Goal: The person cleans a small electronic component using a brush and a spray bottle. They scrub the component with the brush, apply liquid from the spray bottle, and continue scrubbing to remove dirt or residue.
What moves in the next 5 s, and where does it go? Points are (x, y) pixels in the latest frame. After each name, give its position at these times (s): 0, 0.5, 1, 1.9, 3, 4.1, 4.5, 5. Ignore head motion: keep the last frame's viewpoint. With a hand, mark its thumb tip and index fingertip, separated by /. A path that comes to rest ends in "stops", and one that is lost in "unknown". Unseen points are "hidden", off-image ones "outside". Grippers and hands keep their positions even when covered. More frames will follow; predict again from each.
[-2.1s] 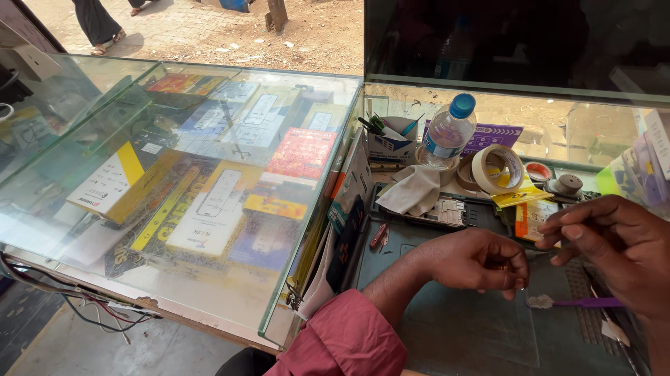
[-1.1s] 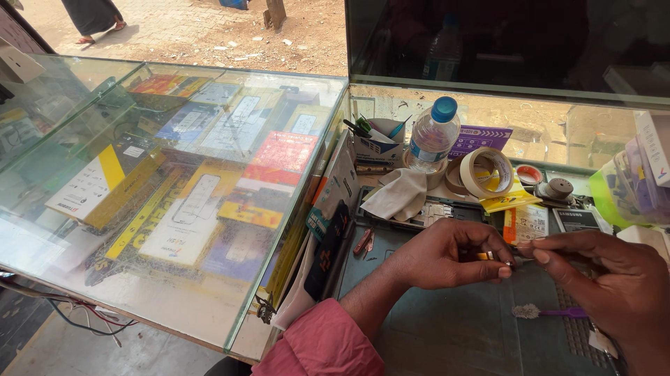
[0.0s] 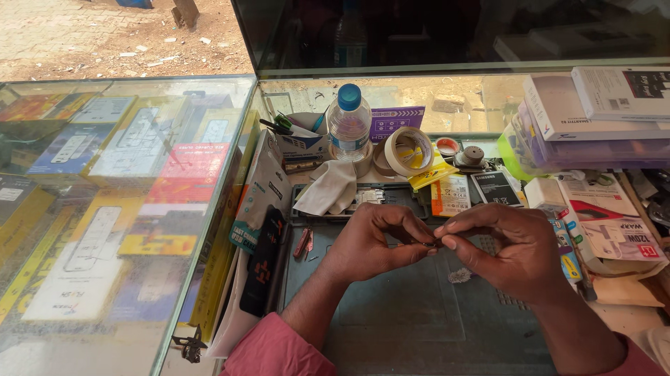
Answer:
small flex cable component: (431, 247) (430, 243) (429, 239) (436, 239) (436, 245) (428, 232) stops
left hand: (426, 253)/(427, 245) (426, 249)/(425, 242) (424, 242)/(424, 239) (430, 246)/(428, 240) (432, 251)/(432, 245) (430, 240)/(425, 232) stops
right hand: (455, 244)/(453, 226) (451, 249)/(450, 235) (449, 248)/(453, 240) (453, 248)/(462, 243) (453, 254)/(459, 242) (451, 240)/(462, 237) (453, 238)/(460, 234) (458, 237)/(465, 230)

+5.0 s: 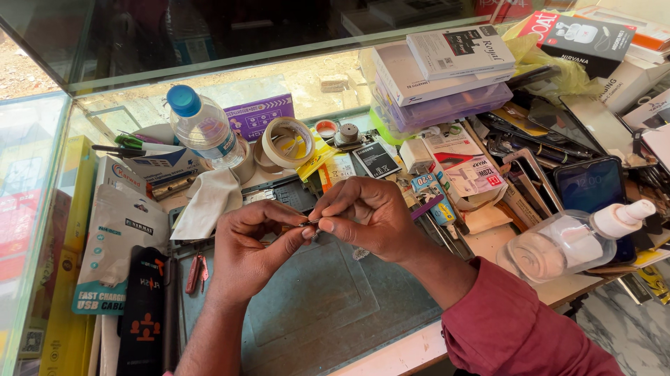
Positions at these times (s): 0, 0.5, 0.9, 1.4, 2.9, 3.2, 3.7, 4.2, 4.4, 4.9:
thin metal blade: hidden hidden hidden hidden (307, 223) (315, 210) hidden hidden hidden hidden
right hand: (329, 225)/(333, 216) (325, 222)/(323, 210) (324, 221)/(322, 210) (323, 220)/(322, 207) (324, 228)/(321, 218) (333, 212)/(333, 202) (576, 274)/(561, 254) (609, 212)/(628, 200) (603, 210)/(618, 204) (604, 208)/(613, 213)

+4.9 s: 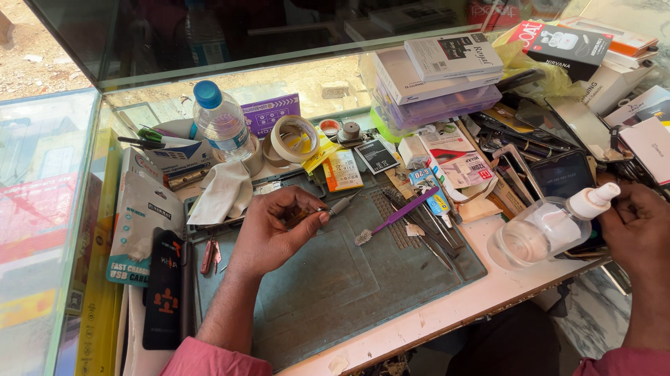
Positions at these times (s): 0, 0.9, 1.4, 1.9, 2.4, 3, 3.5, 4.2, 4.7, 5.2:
small flex cable component: (321, 210) (306, 208) (312, 207) (301, 202) (295, 199) (301, 203) (301, 202) (311, 199) (308, 201) (307, 203)
left hand: (324, 218)/(321, 215) (318, 212)/(322, 211) (323, 216)/(321, 216) (314, 212)/(303, 198) (304, 204)/(300, 204) (311, 208)/(291, 222) (311, 206)/(294, 218) (310, 205)/(317, 199) (309, 205)/(310, 193) (306, 206)/(307, 197)
right hand: (598, 201)/(606, 205) (524, 207)/(521, 191) (338, 156)/(326, 145) (339, 183)/(334, 169) (330, 191)/(326, 179) (336, 186)/(332, 174) (334, 190)/(331, 178) (331, 196)/(327, 184) (323, 201)/(321, 190) (322, 205)/(319, 195)

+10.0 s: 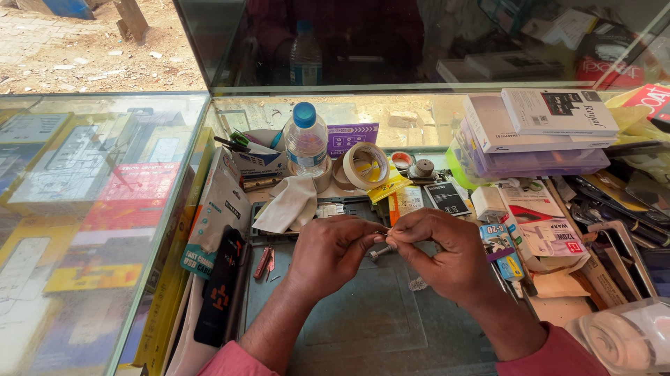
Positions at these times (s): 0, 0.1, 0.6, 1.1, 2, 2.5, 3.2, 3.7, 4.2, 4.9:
right hand: (395, 245)/(405, 240) (395, 243)/(401, 239) (401, 240)/(407, 232) (398, 248)/(406, 242) (399, 242)/(402, 233) (399, 244)/(405, 237) (399, 247)/(403, 239) (399, 240)/(401, 233) (403, 238)/(408, 231) (410, 228)/(410, 225)

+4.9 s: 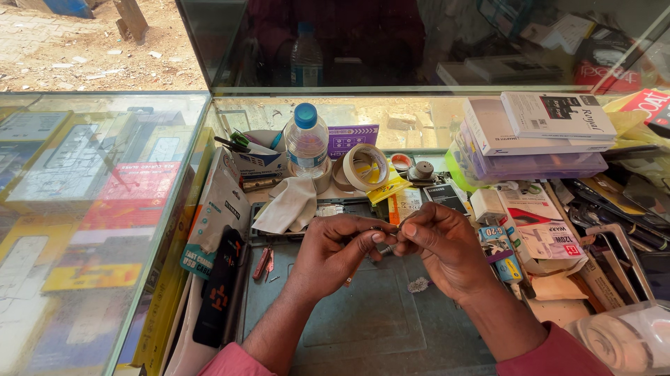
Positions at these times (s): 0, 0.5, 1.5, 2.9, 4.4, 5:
small flex cable component: (377, 232) (356, 261) (380, 232) stops
right hand: (412, 229)/(412, 227) (418, 225)/(418, 217) (407, 242)/(419, 218) stops

